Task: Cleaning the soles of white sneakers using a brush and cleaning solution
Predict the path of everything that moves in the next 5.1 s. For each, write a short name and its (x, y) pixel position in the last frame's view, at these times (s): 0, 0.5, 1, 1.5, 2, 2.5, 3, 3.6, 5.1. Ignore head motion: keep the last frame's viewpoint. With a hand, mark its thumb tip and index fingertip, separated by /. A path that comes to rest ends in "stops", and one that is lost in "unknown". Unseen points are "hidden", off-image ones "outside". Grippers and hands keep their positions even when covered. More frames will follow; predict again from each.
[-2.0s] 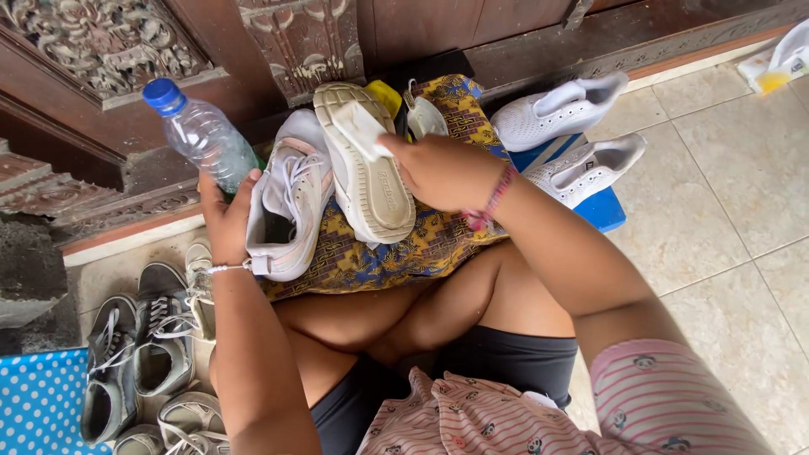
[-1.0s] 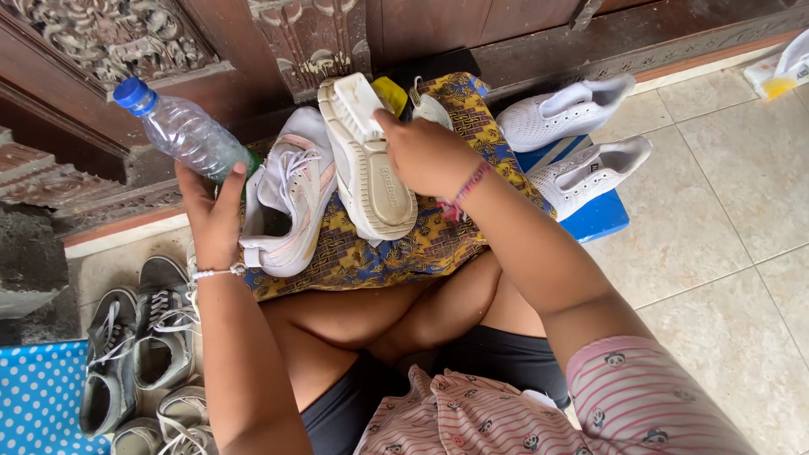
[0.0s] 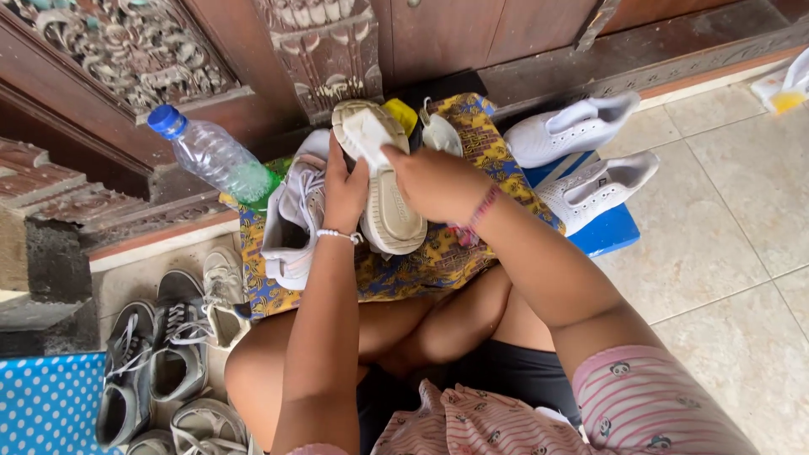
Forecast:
white scrub brush: (386, 154) (398, 168) (360, 127) (418, 169) (405, 116) (409, 158) (394, 132) (393, 168) (394, 160)
white sneaker with cream sole: (383, 183) (386, 183) (385, 189) (390, 182) (388, 182) (385, 187) (394, 191) (390, 196) (405, 223)
left hand: (365, 151)/(332, 118) (366, 161)/(334, 125) (363, 155)/(334, 126) (386, 159)/(348, 125) (389, 162)/(359, 127) (379, 157)/(342, 112) (379, 165)/(340, 109) (369, 174)/(328, 118) (386, 188)/(365, 154)
right hand: (405, 175)/(387, 150) (424, 188)/(399, 165) (375, 148)/(362, 132) (446, 187)/(420, 164) (429, 123)/(403, 107) (441, 181)/(406, 154) (424, 160)/(397, 126) (425, 197)/(400, 159) (420, 182)/(396, 154)

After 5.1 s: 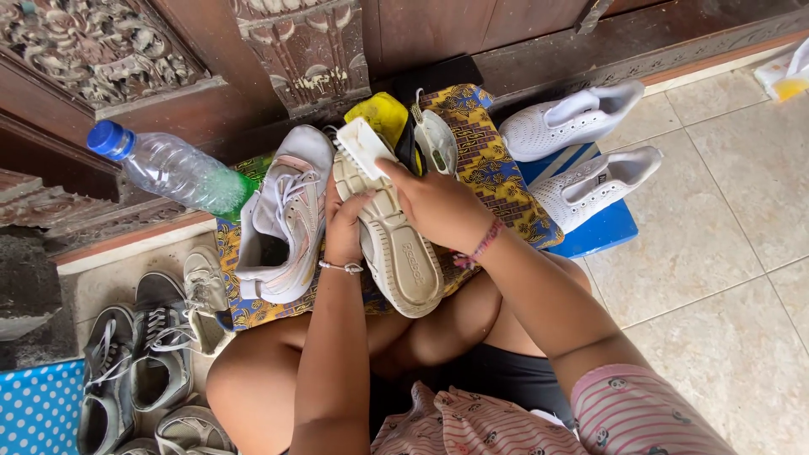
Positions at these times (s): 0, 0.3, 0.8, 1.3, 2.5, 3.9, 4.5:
white scrub brush: (380, 167) (408, 193) (401, 187) (372, 159) (426, 208) (413, 228) (391, 182)
right hand: (409, 190)/(382, 159) (438, 217)/(409, 190) (428, 206)/(399, 179) (398, 175)/(375, 149) (446, 243)/(430, 207) (438, 246)/(408, 218) (419, 206)/(392, 175)

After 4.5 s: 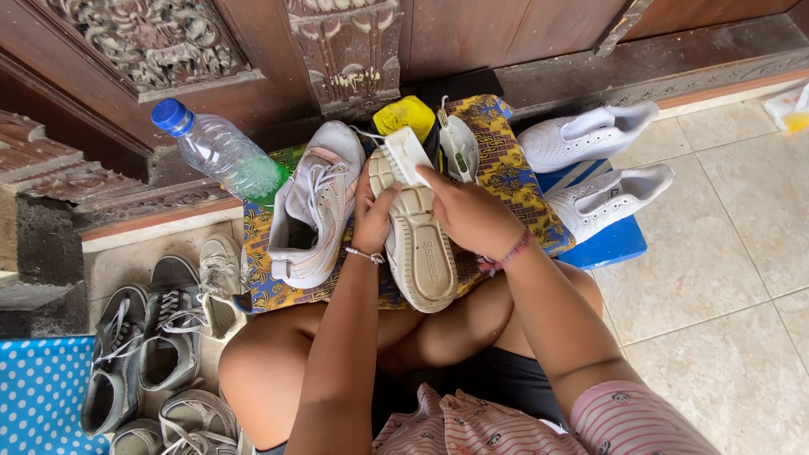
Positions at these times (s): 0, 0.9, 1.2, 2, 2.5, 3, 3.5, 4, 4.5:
white scrub brush: (418, 174) (436, 225) (413, 160) (426, 172) (430, 219) (398, 157) (437, 210) (434, 200) (437, 188)
left hand: (397, 184)/(379, 152) (394, 183)/(382, 154) (398, 195)/(384, 159) (394, 194)/(378, 158) (390, 182)/(381, 154) (381, 179)/(377, 159) stops
right hand: (444, 198)/(419, 168) (464, 242)/(435, 216) (428, 185)/(411, 158) (443, 193)/(423, 165) (456, 247)/(430, 214) (411, 187)/(400, 162) (464, 234)/(444, 207) (457, 223)/(434, 197) (454, 213)/(437, 184)

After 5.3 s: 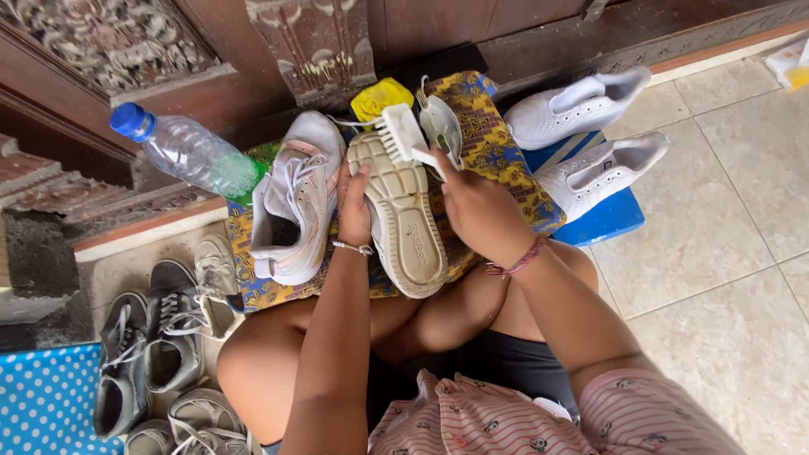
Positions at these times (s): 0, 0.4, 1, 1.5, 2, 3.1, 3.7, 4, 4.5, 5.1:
white scrub brush: (423, 155) (487, 133) (473, 133) stops
white and green toothbrush: (442, 143) (442, 143) (437, 134) (454, 147) (458, 158) (410, 193) (404, 194) (407, 196) (428, 207) (423, 209)
left hand: (361, 164)/(353, 141) (360, 166)/(354, 143) (360, 167)/(354, 143) (359, 166)/(354, 142) (360, 165)/(354, 141) (375, 177)/(361, 145) stops
right hand: (450, 189)/(435, 152) (504, 161)/(500, 150) (451, 179)/(435, 148) (481, 165)/(469, 150) (479, 173)/(460, 159) (447, 210)/(423, 203) (437, 220)/(419, 209) (438, 225)/(422, 202) (464, 238)/(450, 226) (466, 243)/(446, 220)

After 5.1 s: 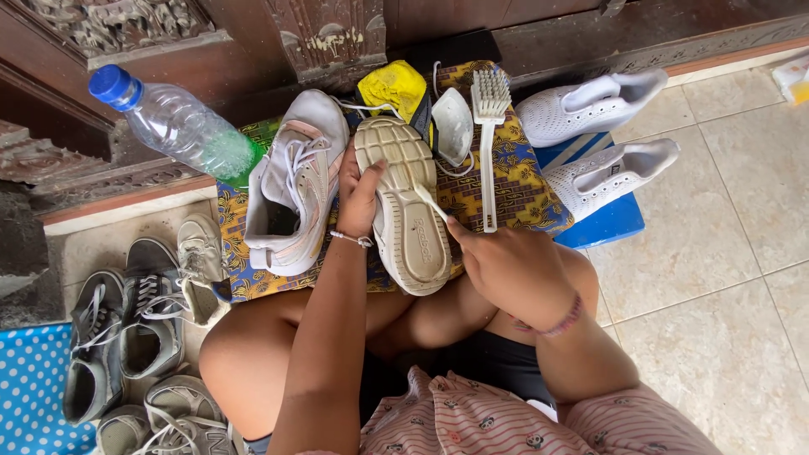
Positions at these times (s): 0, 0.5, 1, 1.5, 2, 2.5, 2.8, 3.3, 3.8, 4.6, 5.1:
white sneaker with cream sole: (404, 207) (404, 207) (400, 208) (402, 209) (401, 207) (403, 208) (403, 206) (401, 208) (403, 188) (410, 188) (411, 193)
white and green toothbrush: (446, 217) (433, 204) (409, 160) (397, 141) (436, 238) (424, 234) (438, 251) (438, 200) (462, 165) (410, 119) (407, 124)
left hand: (381, 161)/(367, 128) (381, 161)/(367, 128) (380, 161)/(368, 130) (380, 162)/(370, 132) (361, 148)/(362, 126) (358, 151)/(359, 129) (358, 148)/(360, 128) (384, 162)/(366, 132) (373, 160)/(359, 103) (408, 159)/(378, 108) (412, 169)/(383, 116)
right hand: (478, 249)/(457, 221) (465, 234)/(442, 207) (433, 205)/(411, 168) (410, 168)/(398, 147) (472, 274)/(445, 239) (460, 270)/(428, 236) (477, 282)/(438, 251) (464, 233)/(437, 193) (483, 201)/(466, 152) (433, 151)/(407, 105) (429, 159)/(410, 111)

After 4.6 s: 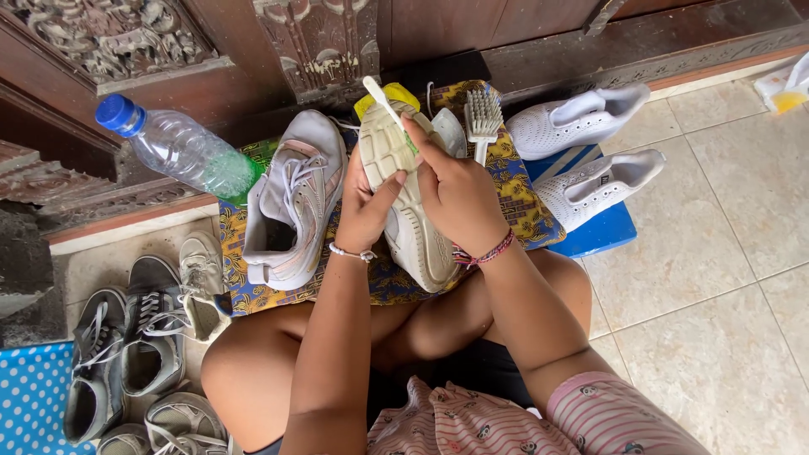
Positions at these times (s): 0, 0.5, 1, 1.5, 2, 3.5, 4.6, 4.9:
white and green toothbrush: (407, 135) (405, 140) (392, 128) (392, 130) (412, 142) (379, 156) (396, 168) (417, 181)
left hand: (406, 172)/(378, 125) (410, 182)/(382, 132) (395, 172)/(370, 131) (393, 160)/(373, 124) (388, 161)/(373, 130) (387, 170)/(376, 144) (387, 167)/(380, 145) (389, 161)/(382, 145)
right hand: (429, 164)/(405, 122) (426, 172)/(407, 127) (410, 168)/(393, 118) (410, 167)/(396, 126) (428, 175)/(414, 136) (395, 186)/(376, 151) (414, 202)/(394, 167) (436, 209)/(419, 180)

